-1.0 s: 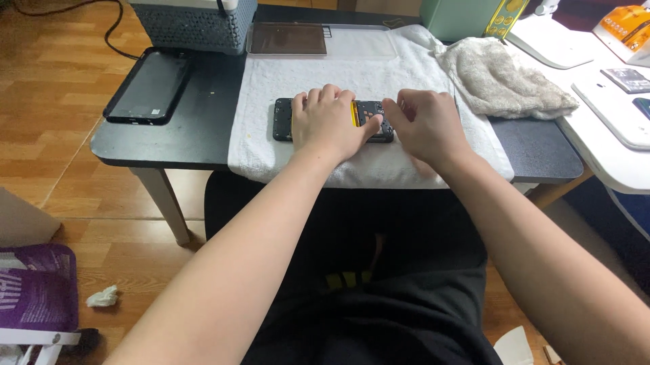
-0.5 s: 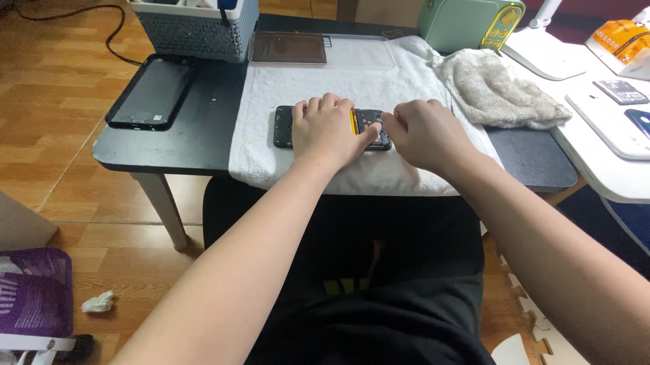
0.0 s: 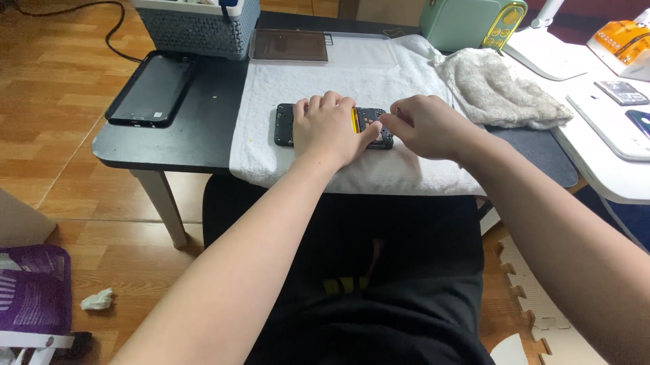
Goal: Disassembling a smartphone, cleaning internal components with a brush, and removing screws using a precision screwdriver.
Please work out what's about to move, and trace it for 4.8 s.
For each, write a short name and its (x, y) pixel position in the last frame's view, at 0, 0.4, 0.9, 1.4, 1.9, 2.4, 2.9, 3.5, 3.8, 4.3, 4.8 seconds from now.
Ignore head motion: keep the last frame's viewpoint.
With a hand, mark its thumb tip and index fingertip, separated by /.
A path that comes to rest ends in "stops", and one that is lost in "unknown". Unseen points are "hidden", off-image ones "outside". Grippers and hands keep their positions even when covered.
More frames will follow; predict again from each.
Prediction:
right hand: (386, 116)/(403, 140) (388, 129)/(394, 134) (390, 119)/(387, 129) (384, 122)/(391, 138) (402, 128)/(387, 112) (400, 129)/(384, 112) (403, 132)/(385, 113) (398, 127)/(390, 109) (399, 134)/(393, 134) (384, 143)/(391, 142) (377, 136)/(396, 139)

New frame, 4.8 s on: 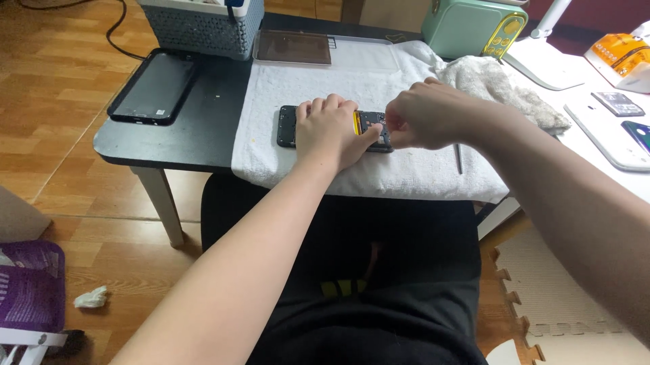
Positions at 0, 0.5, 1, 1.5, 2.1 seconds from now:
left hand: (383, 125)/(354, 111) (380, 128)/(374, 124) (372, 121)/(369, 127) (324, 50)/(330, 57) (323, 48)/(328, 54)
right hand: (380, 139)/(399, 142) (378, 124)/(378, 127) (374, 121)/(374, 118) (392, 113)/(390, 109) (393, 96)/(376, 105)

